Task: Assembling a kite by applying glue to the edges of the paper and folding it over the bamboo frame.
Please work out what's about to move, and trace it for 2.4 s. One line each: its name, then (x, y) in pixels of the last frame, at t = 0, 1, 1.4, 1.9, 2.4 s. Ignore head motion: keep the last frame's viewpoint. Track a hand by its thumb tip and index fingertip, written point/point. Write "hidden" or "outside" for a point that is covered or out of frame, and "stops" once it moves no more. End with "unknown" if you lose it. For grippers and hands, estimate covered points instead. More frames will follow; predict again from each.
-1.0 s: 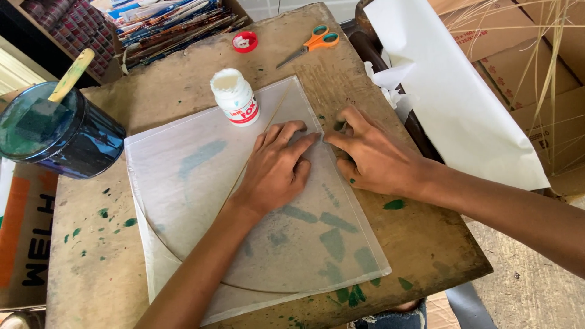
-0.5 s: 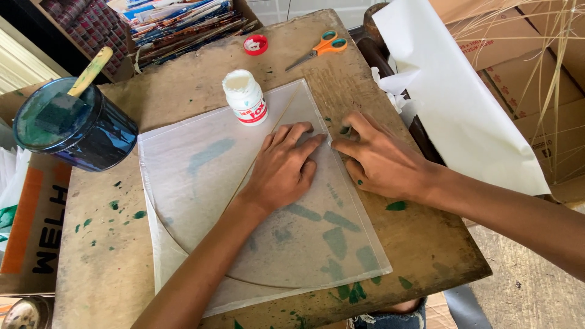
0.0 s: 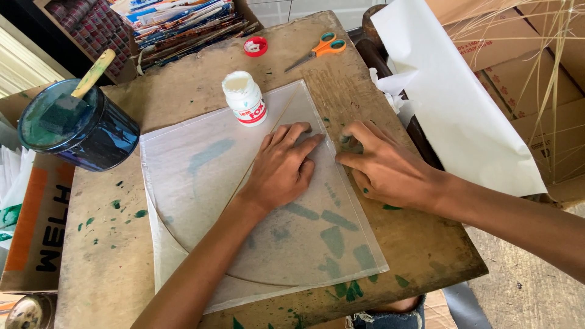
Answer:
right hand: (360, 163)/(339, 163) (367, 162)/(337, 161) (367, 163)/(340, 169) (368, 150)/(339, 149) (362, 147)/(335, 146)

